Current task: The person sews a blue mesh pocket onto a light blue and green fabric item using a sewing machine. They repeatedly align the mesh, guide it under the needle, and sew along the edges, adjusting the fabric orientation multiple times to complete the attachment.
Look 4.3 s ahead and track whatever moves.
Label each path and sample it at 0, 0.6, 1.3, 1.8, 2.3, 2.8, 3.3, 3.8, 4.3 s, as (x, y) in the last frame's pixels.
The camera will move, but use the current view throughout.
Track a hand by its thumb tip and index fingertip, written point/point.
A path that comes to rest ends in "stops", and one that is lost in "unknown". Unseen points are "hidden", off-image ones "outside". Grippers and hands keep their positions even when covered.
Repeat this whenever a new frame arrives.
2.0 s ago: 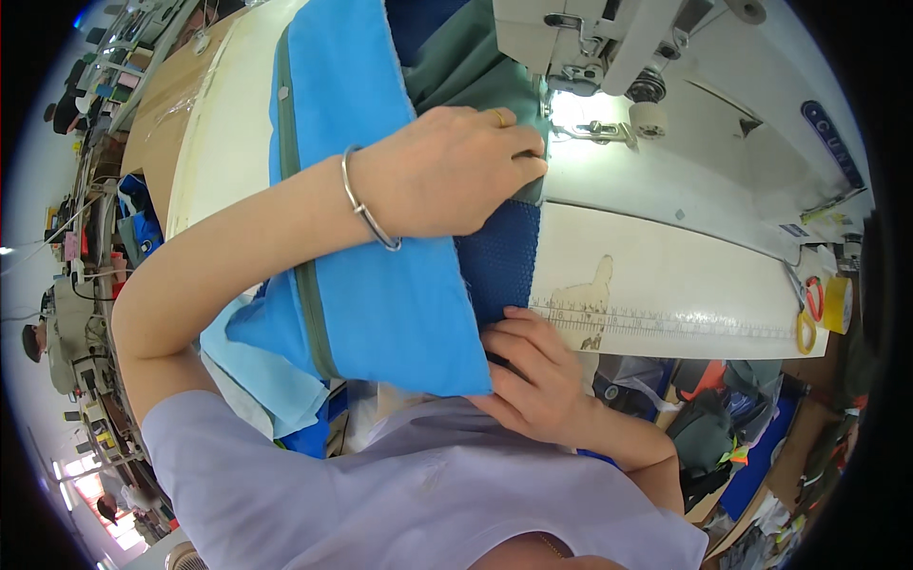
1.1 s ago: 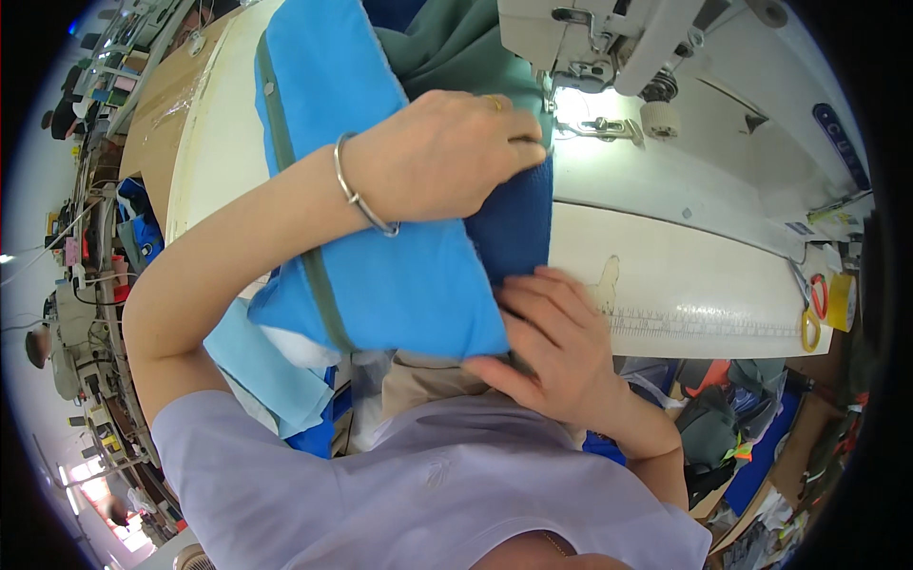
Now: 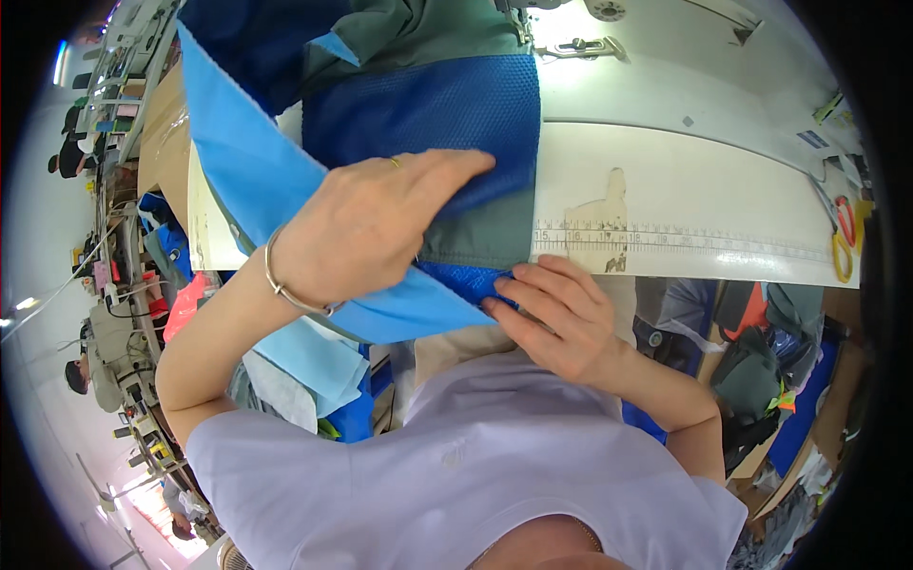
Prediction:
light blue and green fabric bag with blue mesh pocket: (378, 142) (369, 141) (381, 160) (392, 160) (390, 131) (387, 157) (389, 151) (385, 144) (371, 130)
left hand: (405, 213)/(482, 153) (483, 212)/(509, 187) (526, 72)/(539, 76) (441, 100)/(512, 107) (457, 91)/(472, 92) (454, 140)/(485, 148) (467, 79)/(488, 82) (460, 110)/(535, 85) (434, 173)/(504, 157)
right hand: (511, 318)/(499, 299) (513, 315)/(499, 299) (497, 345)/(486, 313) (481, 357)/(477, 329) (441, 367)/(447, 332) (487, 365)/(480, 334) (470, 361)/(471, 334) (497, 359)/(501, 335) (509, 344)/(503, 315)

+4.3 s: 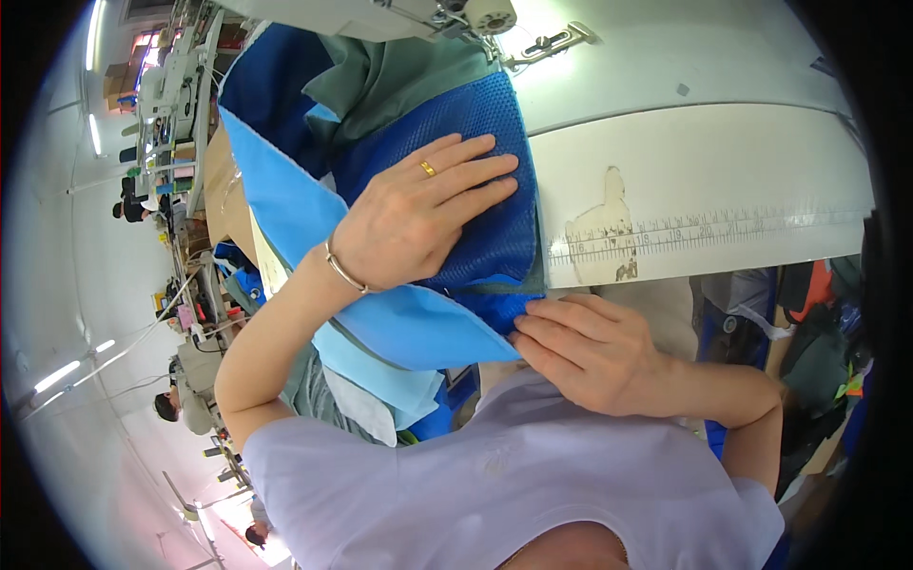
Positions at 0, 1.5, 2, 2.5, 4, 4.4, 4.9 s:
light blue and green fabric bag with blue mesh pocket: (378, 185) (396, 165) (394, 189) (394, 182) (363, 122) (366, 118) (358, 116)
left hand: (447, 208)/(508, 180) (432, 304)/(449, 288) (473, 200)/(489, 167) (506, 226)/(522, 188) (476, 113)/(492, 85) (477, 99)/(484, 78) (466, 110)/(486, 85)
right hand: (539, 360)/(527, 333) (539, 292)/(524, 269) (546, 318)/(533, 296) (552, 320)/(536, 298) (543, 197)/(521, 179) stops

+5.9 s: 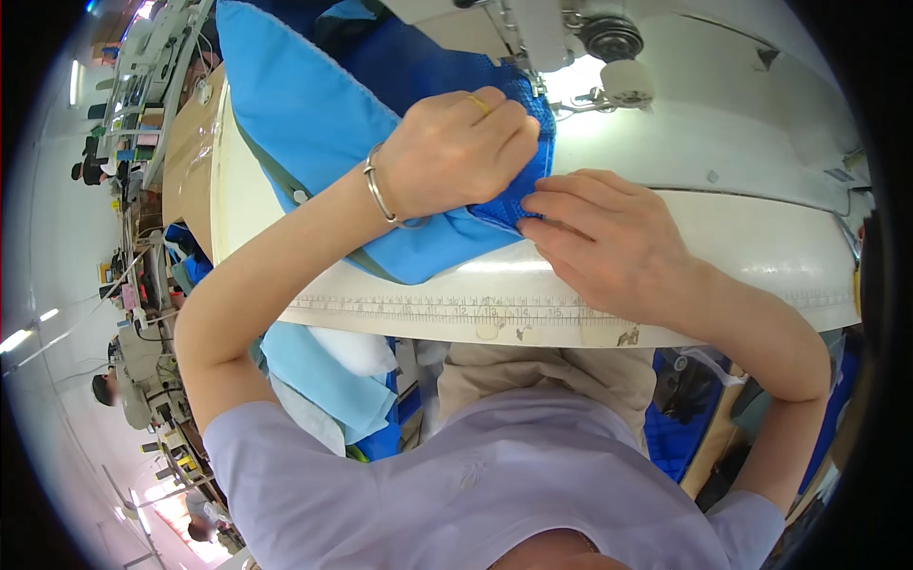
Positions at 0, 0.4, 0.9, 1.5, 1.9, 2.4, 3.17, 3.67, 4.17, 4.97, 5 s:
light blue and green fabric bag with blue mesh pocket: (374, 128) (369, 131) (380, 127) (378, 123) (368, 111) (374, 102) (373, 112) (338, 149) (221, 192) (244, 207) (248, 205)
left hand: (496, 148)/(529, 124) (488, 160)/(529, 130) (501, 145)/(532, 118) (505, 129)/(535, 99) (501, 109)/(529, 92) (501, 92)/(525, 78) (505, 96)/(526, 89) (451, 141)/(462, 122) (206, 214)/(206, 185) (202, 239)/(204, 219) (202, 239)/(204, 220)
right hand: (555, 249)/(535, 223) (552, 246)/(536, 223) (552, 247)/(541, 210) (557, 223)/(548, 187) (566, 183)/(561, 159) (622, 41)/(636, 20) (625, 79)/(632, 72) (640, 99)/(646, 90) (632, 100)/(642, 101) (620, 100)/(634, 104) (620, 101)/(634, 103)

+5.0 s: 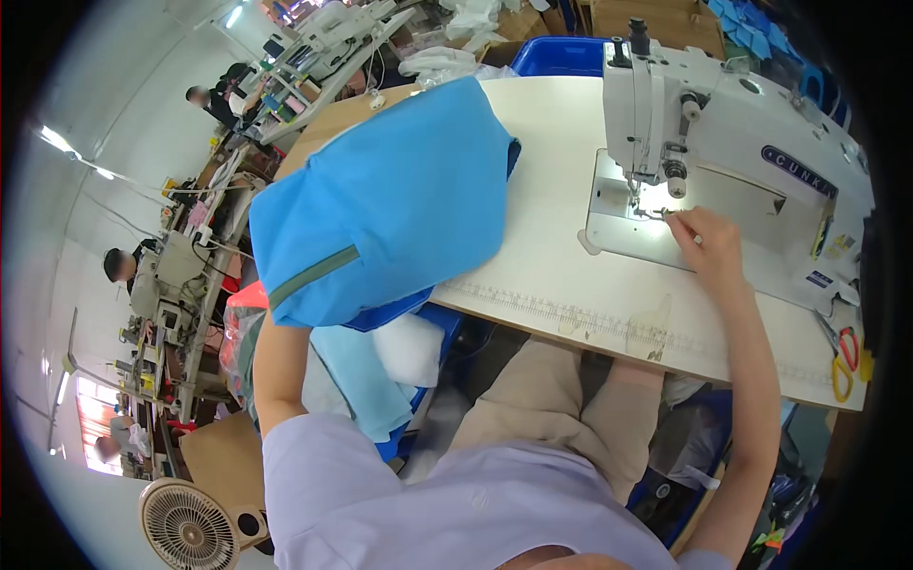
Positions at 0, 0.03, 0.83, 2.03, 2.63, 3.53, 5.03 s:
light blue and green fabric bag with blue mesh pocket: (388, 199) (389, 201) (528, 167) hidden hidden hidden hidden
left hand: (343, 199)/(351, 188) (340, 201)/(347, 190) (521, 175)/(496, 166) (565, 256)/(565, 224) (521, 260)/(533, 229) (491, 259)/(481, 247) (654, 488)/(642, 481)
right hand: (670, 220)/(677, 225) (669, 221)/(677, 225) (698, 221)/(702, 225) (682, 359)/(689, 298) (648, 354)/(655, 311) (711, 559)/(741, 558) unknown

